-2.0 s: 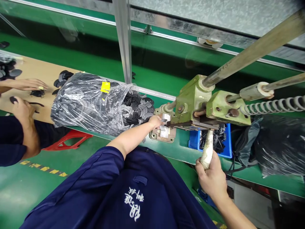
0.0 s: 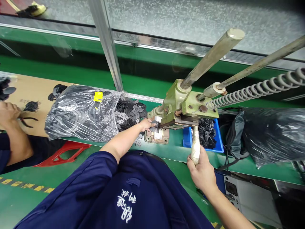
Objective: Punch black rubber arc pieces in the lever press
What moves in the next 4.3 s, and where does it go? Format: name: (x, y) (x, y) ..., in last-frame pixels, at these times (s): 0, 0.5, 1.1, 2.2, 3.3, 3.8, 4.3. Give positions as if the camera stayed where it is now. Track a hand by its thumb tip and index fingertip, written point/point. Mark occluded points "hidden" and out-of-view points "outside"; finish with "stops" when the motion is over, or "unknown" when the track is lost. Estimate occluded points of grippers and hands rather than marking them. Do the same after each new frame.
tape-wrapped press lever: (195, 144) (195, 145) (224, 161) (253, 164) stops
black rubber arc piece: (158, 127) (158, 127) (158, 126) (153, 143) hidden hidden hidden
black rubber arc piece: (154, 123) (155, 124) (152, 122) (158, 136) hidden hidden hidden
left hand: (158, 124)/(156, 125) (158, 125)/(155, 125) (154, 123)/(153, 123) (156, 136)/(151, 141) (146, 107)/(146, 107) (148, 132)/(147, 131) (160, 140)/(159, 137)
right hand: (189, 156)/(196, 144) (189, 156)/(196, 144) (228, 154)/(211, 147) (156, 144)/(154, 143) unknown

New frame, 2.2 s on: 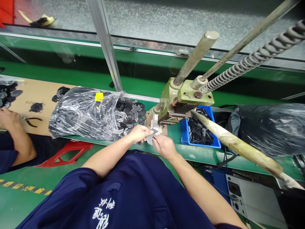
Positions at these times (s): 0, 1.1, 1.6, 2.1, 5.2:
tape-wrapped press lever: (238, 146) (238, 146) (238, 146) (238, 146) (199, 138)
left hand: (154, 132)/(149, 136) (145, 105)/(144, 106) (147, 129)/(146, 128) (158, 136)/(157, 133) (158, 122)/(158, 122)

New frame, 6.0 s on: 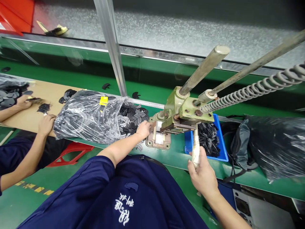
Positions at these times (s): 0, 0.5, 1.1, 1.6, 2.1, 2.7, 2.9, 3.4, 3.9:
black rubber arc piece: hidden (138, 114) (148, 125) (158, 130) (157, 129) (159, 129) (158, 129) (158, 128) (160, 129)
left hand: (150, 127)/(151, 126) (139, 122)/(139, 118) (151, 127)/(150, 125) (159, 131)/(156, 131) stops

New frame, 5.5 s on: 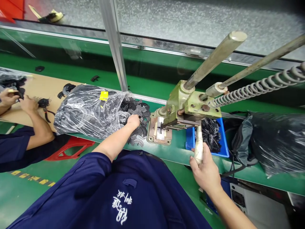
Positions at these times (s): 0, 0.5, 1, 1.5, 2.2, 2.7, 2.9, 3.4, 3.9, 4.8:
tape-wrapped press lever: (199, 144) (199, 145) (199, 146) (199, 146) (198, 145) (261, 166) stops
black rubber arc piece: (161, 128) (161, 128) (161, 128) (161, 128) (161, 128) (159, 129) (162, 138) (162, 142) (165, 140) (169, 142)
black rubber arc piece: (140, 119) (156, 126) (158, 124) (158, 124) (157, 126) (152, 128) (154, 140) (156, 144) (157, 144) (160, 145)
left hand: (141, 121)/(139, 119) (160, 125)/(158, 126) (160, 127)/(158, 126) (160, 126)/(159, 125) (159, 125)/(156, 126) (157, 125)/(155, 128) (159, 135)/(157, 138) (162, 141)/(161, 142) (162, 140)/(162, 142) (165, 136)/(165, 138)
right hand: (191, 155)/(201, 142) (192, 155)/(202, 143) (191, 156)/(203, 142) (192, 156)/(202, 143) (191, 156)/(201, 143) (204, 148)/(203, 140) (163, 147)/(164, 138) (162, 143)/(160, 143) (162, 143)/(162, 142) (165, 140)/(162, 134)

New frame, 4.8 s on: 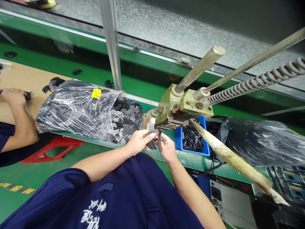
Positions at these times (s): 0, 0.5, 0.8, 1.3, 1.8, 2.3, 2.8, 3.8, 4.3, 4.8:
black rubber arc piece: (160, 141) (152, 139) (154, 136) (150, 142) (154, 132) (149, 138) (147, 139) hidden hidden hidden
black rubber arc piece: (152, 143) (151, 144) (151, 144) (155, 136) (155, 133) (155, 131) (151, 131) hidden hidden hidden
left hand: (156, 134)/(156, 137) (150, 130)/(149, 131) (156, 138)/(151, 143) (156, 136)/(151, 141) (154, 134)/(149, 139) (156, 132)/(149, 133) (152, 136)/(147, 135) (140, 115)/(139, 115) (133, 129)/(130, 128) (149, 122)/(148, 122)
right hand: (156, 138)/(153, 133) (158, 142)/(156, 139) (155, 143)/(152, 140) (154, 144)/(152, 144) (152, 138)/(152, 141) (152, 139)/(151, 137) (152, 140)/(150, 136) (184, 152)/(184, 150) unknown

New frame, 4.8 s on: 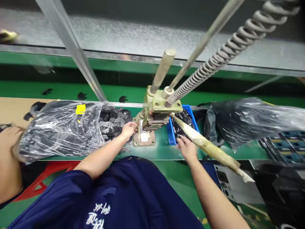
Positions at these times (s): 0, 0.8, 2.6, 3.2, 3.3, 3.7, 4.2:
tape-wrapped press lever: (210, 148) (210, 148) (179, 141) (174, 138) (175, 139) stops
small black plastic clip: (178, 138) (140, 144) hidden hidden hidden hidden hidden
left hand: (138, 126)/(137, 126) (138, 146)/(140, 143) (142, 132)/(141, 131) (128, 133)/(127, 129) (129, 136)/(128, 129) (130, 133)/(128, 132) (133, 128)/(132, 129)
right hand: (172, 140)/(173, 136) (143, 146)/(141, 137) (176, 158)/(176, 139) (171, 155)/(174, 140) stops

